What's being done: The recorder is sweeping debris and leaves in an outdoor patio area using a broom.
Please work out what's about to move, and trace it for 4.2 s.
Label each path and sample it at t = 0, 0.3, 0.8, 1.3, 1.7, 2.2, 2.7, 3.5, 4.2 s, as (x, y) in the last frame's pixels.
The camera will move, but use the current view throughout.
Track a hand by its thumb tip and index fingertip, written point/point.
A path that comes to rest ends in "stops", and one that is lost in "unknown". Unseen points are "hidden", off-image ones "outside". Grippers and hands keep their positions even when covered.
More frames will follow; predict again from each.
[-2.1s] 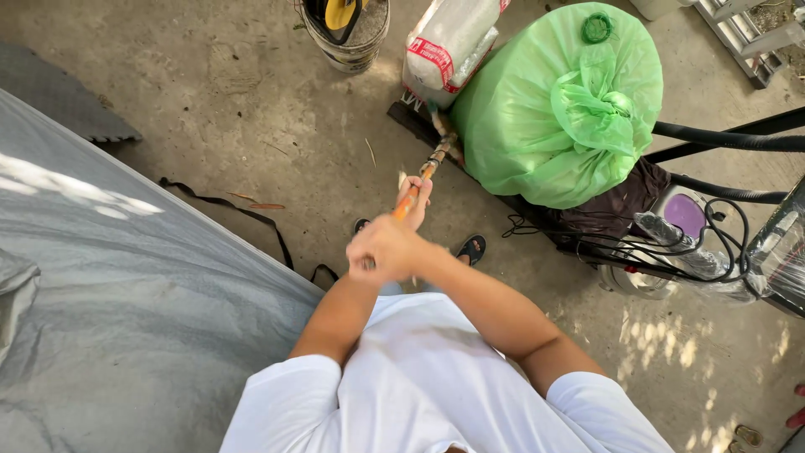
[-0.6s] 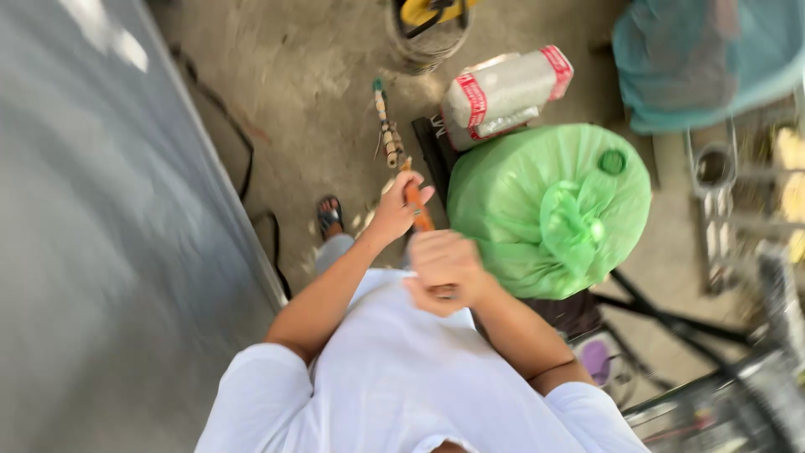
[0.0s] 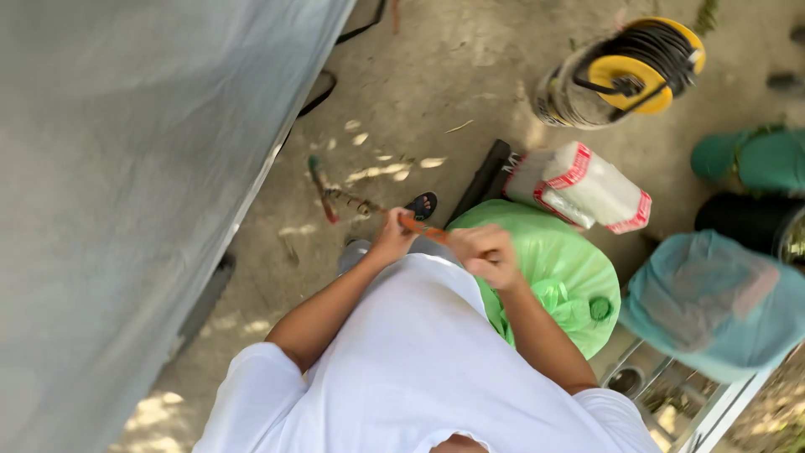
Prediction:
broom with orange handle: (381, 211) (358, 241) (407, 227) (459, 167) (399, 190) (454, 93) outside outside outside
left hand: (418, 228)/(404, 212) (399, 233)/(386, 230) (457, 236)/(441, 227) (486, 185)/(473, 181) (437, 209)/(421, 196) (478, 125)/(465, 125) (454, 18)/(442, 21) outside (526, 18)/(515, 17)
right hand: (469, 266)/(478, 269) (394, 273)/(416, 274) (457, 320)/(480, 322) (466, 257)/(494, 258) (472, 236)/(492, 241) (471, 187)/(499, 196) outside outside outside

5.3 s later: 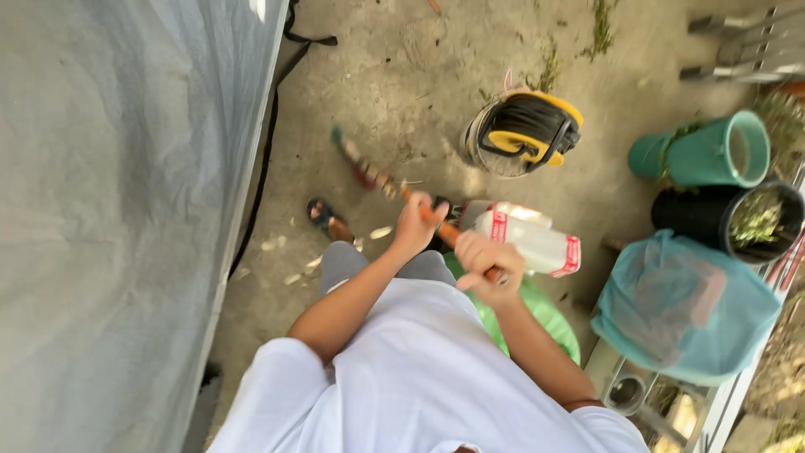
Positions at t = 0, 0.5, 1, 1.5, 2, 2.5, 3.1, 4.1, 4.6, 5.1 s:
broom with orange handle: (405, 191) (449, 188) (443, 216) (462, 193) (460, 165) (404, 117) outside outside outside outside
left hand: (446, 206)/(427, 203) (472, 188)/(461, 192) (469, 213)/(457, 216) (492, 209)/(478, 206) (488, 188)/(474, 186) (425, 147)/(428, 141) (405, 58)/(400, 55) outside outside outside
right hand: (455, 275)/(477, 274) (469, 240)/(490, 252) (496, 249)/(514, 261) (524, 279)/(541, 293) (508, 241)/(515, 256) (447, 128)/(439, 139) (404, 26)/(405, 42) outside outside outside

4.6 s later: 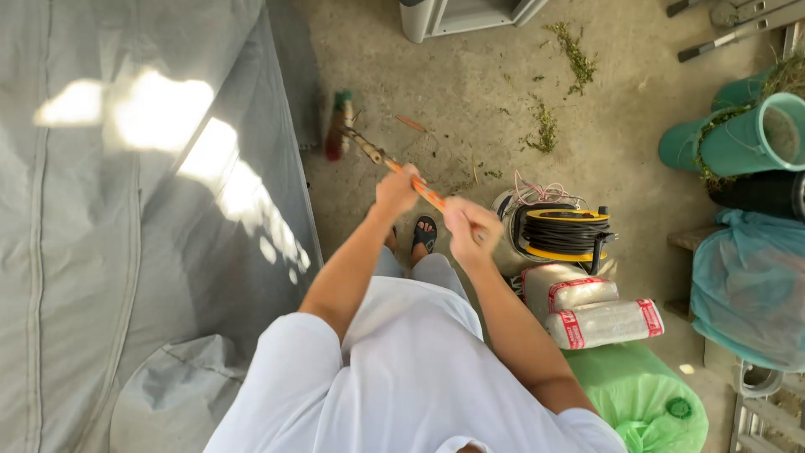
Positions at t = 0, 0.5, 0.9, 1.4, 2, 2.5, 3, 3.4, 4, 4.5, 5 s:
broom with orange handle: (392, 165) (426, 174) (500, 192) (455, 220) (482, 228) (494, 258) (549, 229) (544, 219) (523, 180) (503, 83) (566, 117)
left hand: (420, 182)/(415, 180) (450, 203)/(439, 200) (510, 216)/(502, 211) (466, 225)/(457, 225) (502, 232)/(492, 231) (512, 256)/(500, 255) (557, 246)/(546, 241) (540, 229)/(538, 224) (523, 197)/(515, 193) (496, 133)/(490, 128) (526, 179)/(523, 166)
right hand: (454, 208)/(448, 211) (471, 235)/(480, 258) (532, 242)/(537, 264) (522, 258)/(534, 270) (559, 273)/(572, 288) (576, 309)/(600, 317) (620, 331)/(651, 341) (594, 272)/(614, 281) (585, 221)/(603, 236) (559, 127)/(570, 149) (563, 150)/(562, 174)

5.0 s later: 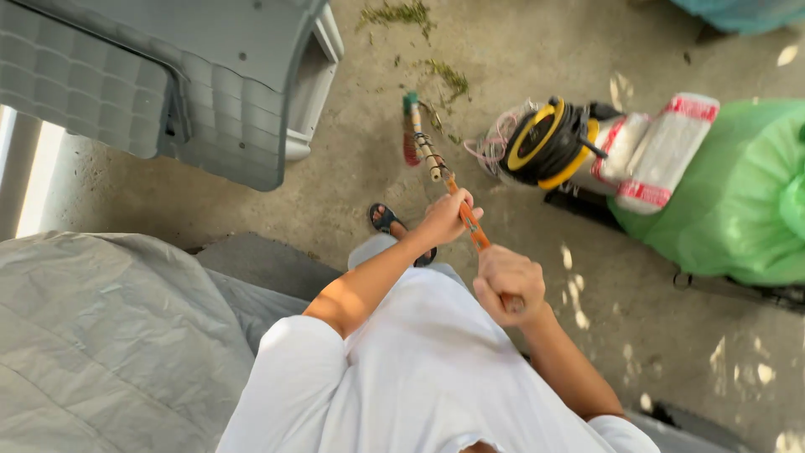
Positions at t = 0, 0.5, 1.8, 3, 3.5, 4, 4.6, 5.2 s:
broom with orange handle: (452, 186) (505, 249) (519, 213) (460, 93) (439, 88) (508, 54) (440, 122) (449, 90)
left hand: (480, 214)/(468, 208) (480, 270)/(484, 267) (488, 240)/(490, 236) (445, 141)/(441, 136) (433, 136)/(426, 131) (499, 133)/(486, 128) (463, 142)/(452, 145) (475, 117)/(468, 117)
right hand: (479, 276)/(498, 293) (442, 249)/(460, 263) (446, 252)/(462, 259) (392, 109)/(410, 119) (394, 68)/(407, 84) (466, 85)/(494, 108) (530, 114)/(544, 131) (552, 90)/(564, 101)

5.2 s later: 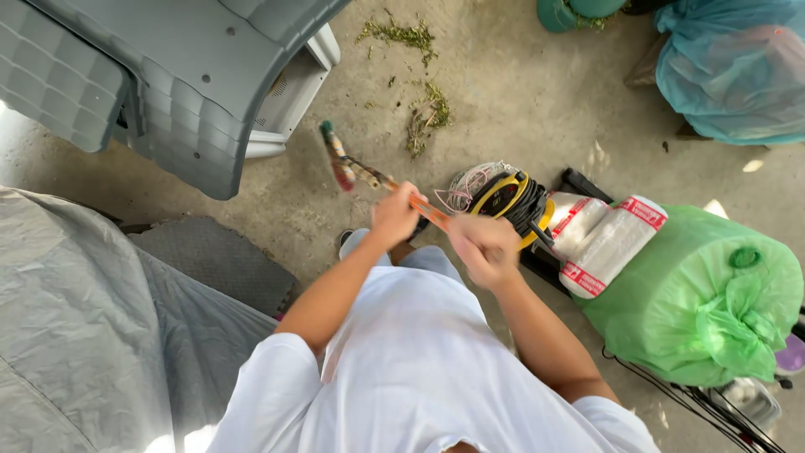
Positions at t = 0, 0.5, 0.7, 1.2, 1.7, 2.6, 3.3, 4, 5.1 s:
broom with orange handle: (390, 185) (393, 136) (387, 118) outside (430, 38) outside (459, 8) (485, 68) (467, 112)
pile of green leaves and twigs: (418, 88) (418, 88) (418, 88) (418, 88) (432, 65) (433, 86) (433, 86) (433, 86) (448, 71)
left hand: (422, 200)/(417, 196) (427, 162)/(420, 158) (413, 147)/(407, 141) (416, 30)/(419, 26) (451, 106)/(443, 95) (443, 58)/(436, 48) (448, 83)/(447, 72) (453, 129)/(460, 118) (432, 166)/(435, 159)
right hand: (461, 238)/(470, 249) (457, 196)/(457, 212) (414, 159)/(425, 181) (439, 47)/(430, 47) (477, 68)/(461, 87) (479, 37)/(476, 30) (480, 65)/(468, 61) (457, 108)/(459, 108) (451, 139)/(446, 136)

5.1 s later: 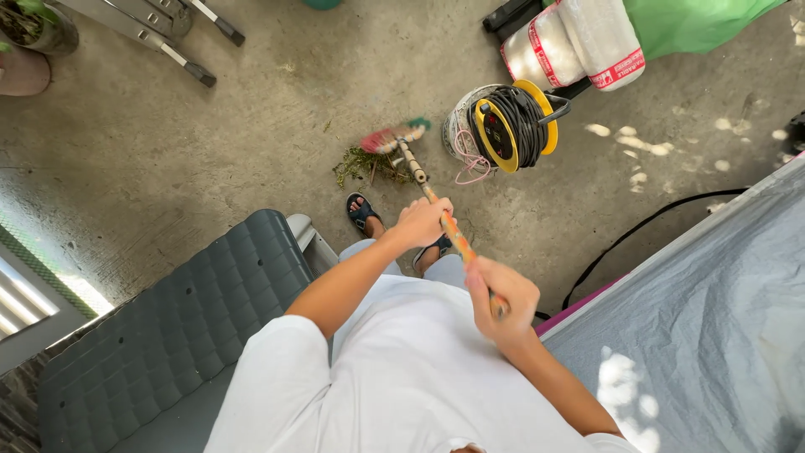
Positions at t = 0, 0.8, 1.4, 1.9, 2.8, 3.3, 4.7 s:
broom with orange handle: (431, 196) (423, 232) (445, 264) (452, 259) (369, 259) (377, 295) (569, 353)
pile of green leaves and twigs: (370, 165) (390, 189) (405, 211) (401, 201) (383, 158) stops
left hand: (454, 222)/(448, 215) (453, 230)/(443, 230) (459, 242)/(454, 246) (471, 240)/(463, 243) (403, 242)/(391, 240) (416, 275)/(404, 274) (569, 352)/(555, 343)
right hand: (475, 266)/(469, 267) (491, 325)/(503, 327) (525, 382)/(546, 376) (523, 342)/(543, 337) (418, 329)/(432, 329) (440, 380)/(455, 380) outside

